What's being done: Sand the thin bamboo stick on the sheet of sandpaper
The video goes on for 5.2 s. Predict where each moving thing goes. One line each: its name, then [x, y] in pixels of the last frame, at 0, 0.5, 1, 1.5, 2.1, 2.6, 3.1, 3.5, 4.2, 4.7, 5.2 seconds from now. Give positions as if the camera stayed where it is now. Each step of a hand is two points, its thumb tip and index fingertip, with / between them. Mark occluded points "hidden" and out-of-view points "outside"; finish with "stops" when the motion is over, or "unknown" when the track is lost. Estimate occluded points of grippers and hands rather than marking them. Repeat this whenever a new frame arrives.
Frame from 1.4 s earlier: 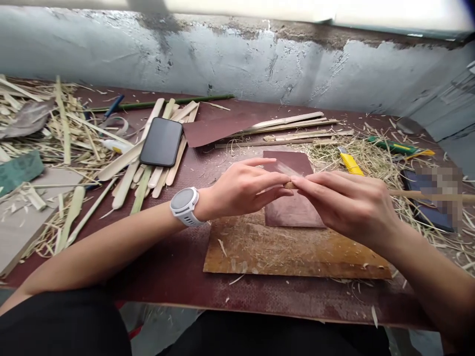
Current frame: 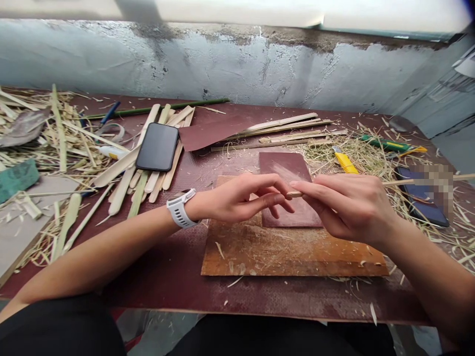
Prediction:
thin bamboo stick: [389, 184] [394, 186] [386, 177] [387, 177] [379, 184] [376, 192] [378, 192] [371, 206] [373, 198] [370, 205] [373, 204]
left hand: [286, 202]/[293, 204] [287, 205]/[289, 201] [287, 207]/[293, 205] [288, 208]/[293, 204] [274, 225]/[273, 183] [277, 223]/[274, 180] [278, 226]/[275, 180] [276, 230]/[275, 180] stops
right hand: [309, 197]/[294, 188] [308, 196]/[294, 191] [307, 195]/[295, 193] [305, 197]/[295, 193] [305, 201]/[290, 200] [299, 206]/[282, 202] [298, 210]/[281, 207] [297, 218]/[279, 215] [301, 202]/[288, 198] [298, 208]/[283, 202] [295, 207]/[282, 201]

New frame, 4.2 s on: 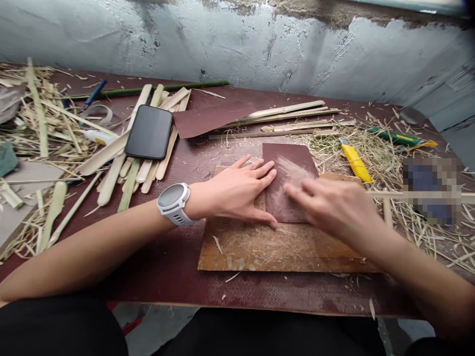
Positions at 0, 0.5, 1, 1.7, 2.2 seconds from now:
right hand: [304, 197]/[291, 192] [301, 203]/[285, 196] [298, 203]/[284, 195] [297, 202]/[287, 198] [294, 209]/[285, 206]

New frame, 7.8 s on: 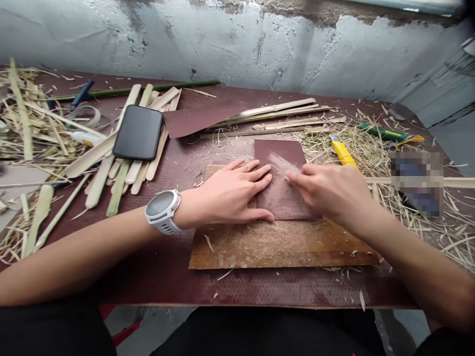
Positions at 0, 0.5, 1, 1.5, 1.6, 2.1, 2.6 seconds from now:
thin bamboo stick: [382, 180] [379, 190] [383, 189] [385, 176] [384, 189] [381, 172] [374, 185]
right hand: [291, 190]/[285, 187] [284, 199]/[291, 203] [287, 193]/[292, 197] [288, 187]/[291, 188] [289, 190]/[289, 190] [285, 192]/[286, 192] [282, 198]/[281, 197]

